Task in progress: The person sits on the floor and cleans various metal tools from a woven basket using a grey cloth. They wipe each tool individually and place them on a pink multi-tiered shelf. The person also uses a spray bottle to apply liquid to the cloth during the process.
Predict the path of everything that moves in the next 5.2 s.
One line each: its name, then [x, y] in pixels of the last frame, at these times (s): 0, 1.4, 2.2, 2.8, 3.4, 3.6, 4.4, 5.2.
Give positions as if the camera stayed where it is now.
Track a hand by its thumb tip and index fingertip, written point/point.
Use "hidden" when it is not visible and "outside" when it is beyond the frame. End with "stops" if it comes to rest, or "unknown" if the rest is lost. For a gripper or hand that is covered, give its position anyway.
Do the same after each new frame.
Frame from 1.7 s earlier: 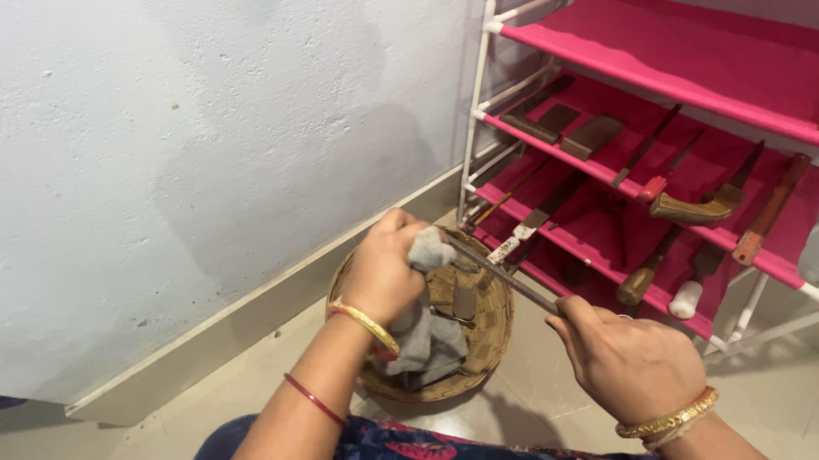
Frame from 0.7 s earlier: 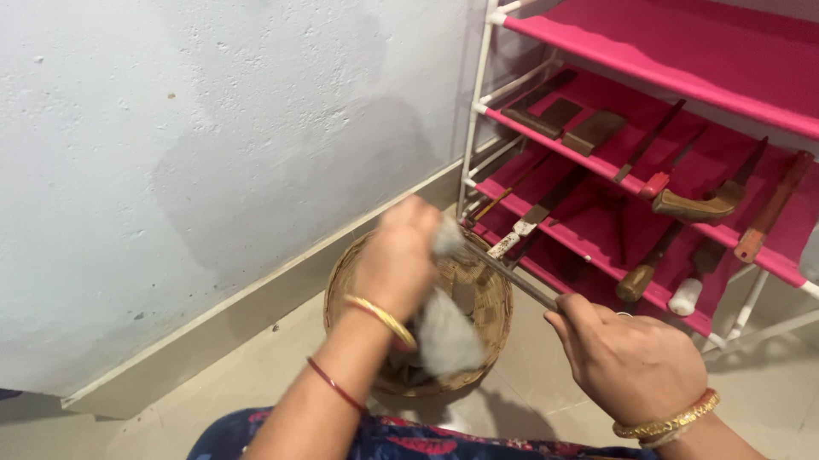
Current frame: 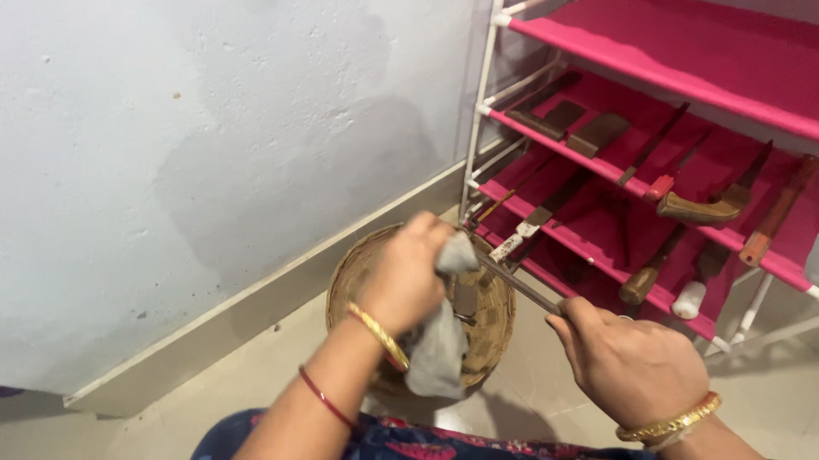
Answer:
grey cloth: [442, 326] [448, 285] [417, 276] [415, 272] [411, 274] [391, 264] [444, 283] [439, 278]
metal hook rod with loop handle: [527, 290] [519, 301] [502, 316] [497, 293] [482, 300] [498, 271] [470, 286] [440, 255]
left hand: [427, 273]/[447, 240] [438, 262]/[452, 222] [400, 201]/[404, 187] [388, 191]/[391, 189] [384, 210]/[372, 188] [343, 207]/[328, 193] [421, 208]/[424, 197] [413, 214]/[410, 204]
right hand: [547, 322]/[579, 320] [542, 328]/[546, 351] [544, 343]/[544, 371] [535, 321]/[541, 354] [522, 330]/[518, 358] [544, 311]/[533, 343] [511, 321]/[510, 351] [498, 311]/[483, 337]

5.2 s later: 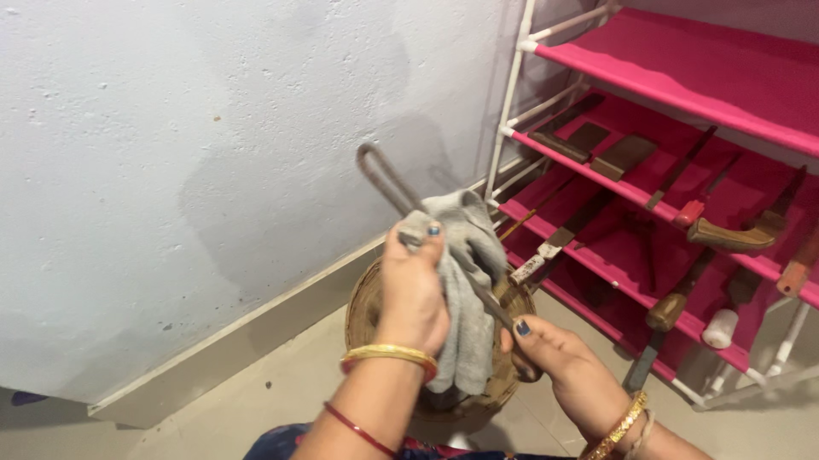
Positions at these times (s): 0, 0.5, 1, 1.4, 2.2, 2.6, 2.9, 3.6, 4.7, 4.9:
grey cloth: [463, 294] [490, 305] [511, 332] [433, 357] [508, 343] [448, 294] [422, 297] [434, 280] [466, 319] [536, 375]
metal hook rod with loop handle: [463, 271] [467, 244] [478, 257] [587, 310] [609, 307] [539, 256] [486, 289] [506, 292] [504, 280] [519, 274]
left hand: [438, 231]/[435, 221] [473, 244]/[461, 227] [513, 291]/[508, 273] [542, 339]/[540, 324] [488, 327]/[503, 301] [406, 213]/[411, 215] [377, 204]/[374, 201] [344, 199]/[385, 197] [461, 256]/[464, 216] [526, 325]/[561, 275]
right hand: [522, 328]/[506, 354] [536, 312]/[524, 339] [559, 318]/[554, 301] [714, 224]/[680, 259] [816, 235]/[801, 288] [717, 245]/[673, 245] [582, 344]/[559, 309] [565, 339]/[551, 305] [571, 345]/[585, 302] [580, 337]/[594, 294]

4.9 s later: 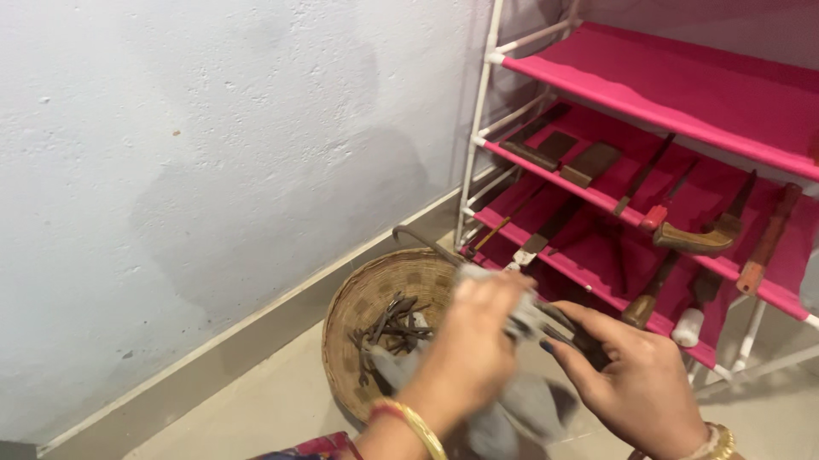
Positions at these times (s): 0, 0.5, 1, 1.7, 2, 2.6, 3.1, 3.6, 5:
grey cloth: [512, 383] [417, 325] [395, 315] [507, 292] [451, 343] [445, 349] [429, 357] [431, 322] [516, 313]
metal hook rod with loop handle: [493, 284] [494, 284] [494, 297] [500, 264] [517, 257] [492, 275] [495, 267] [512, 271] [525, 267]
left hand: [501, 334]/[532, 284] [481, 317]/[503, 265] [452, 301]/[480, 252] [477, 312]/[513, 259] [526, 356]/[569, 325] [570, 356]/[572, 339] [532, 332]/[552, 313] [521, 328]/[538, 306] [484, 316]/[521, 293]
right hand: [553, 343]/[564, 301] [551, 342]/[562, 303] [543, 343]/[553, 299] [589, 300]/[546, 308] [597, 293]/[560, 298] [575, 302]/[557, 312] [582, 294]/[554, 312] [589, 301]/[560, 313] [607, 274]/[550, 282]

